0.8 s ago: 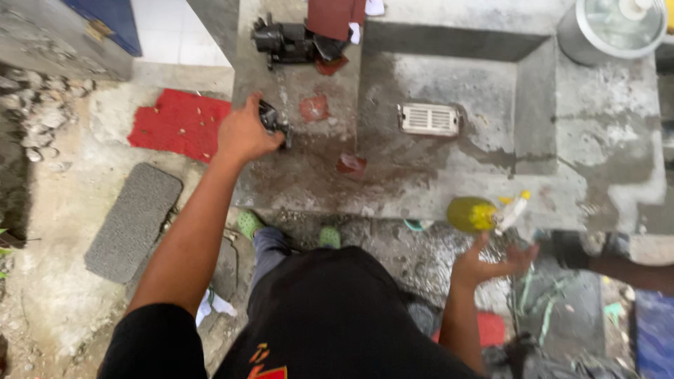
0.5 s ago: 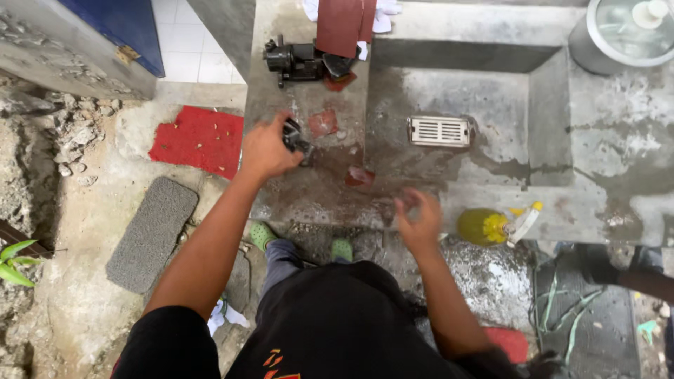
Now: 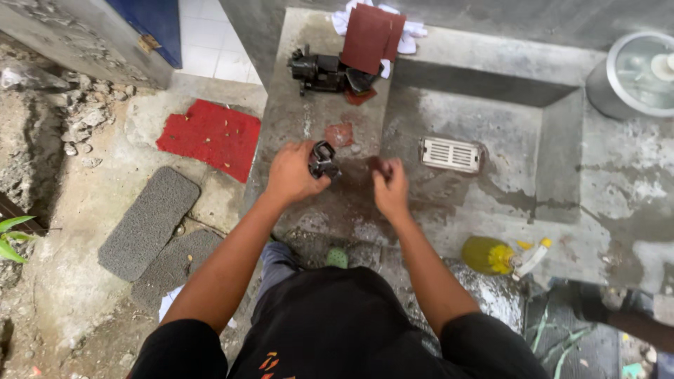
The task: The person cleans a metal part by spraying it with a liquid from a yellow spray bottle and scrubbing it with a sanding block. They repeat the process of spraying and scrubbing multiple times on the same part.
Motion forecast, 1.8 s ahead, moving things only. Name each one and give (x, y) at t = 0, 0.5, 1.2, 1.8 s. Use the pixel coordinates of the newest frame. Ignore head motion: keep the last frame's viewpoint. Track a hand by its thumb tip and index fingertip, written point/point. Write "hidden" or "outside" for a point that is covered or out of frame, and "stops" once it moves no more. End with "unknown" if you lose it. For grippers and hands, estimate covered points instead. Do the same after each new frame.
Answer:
black metal part: (323, 161) (318, 162) (287, 162) (327, 169)
small dark red sandpaper piece: (379, 166) hidden hidden (352, 168)
left hand: (325, 175)/(315, 143) (328, 178)/(310, 149) (302, 171)/(279, 149) (334, 154)/(338, 134)
right hand: (374, 166)/(382, 162) (328, 169)/(327, 147) (294, 170)/(296, 135) (341, 163)/(343, 156)

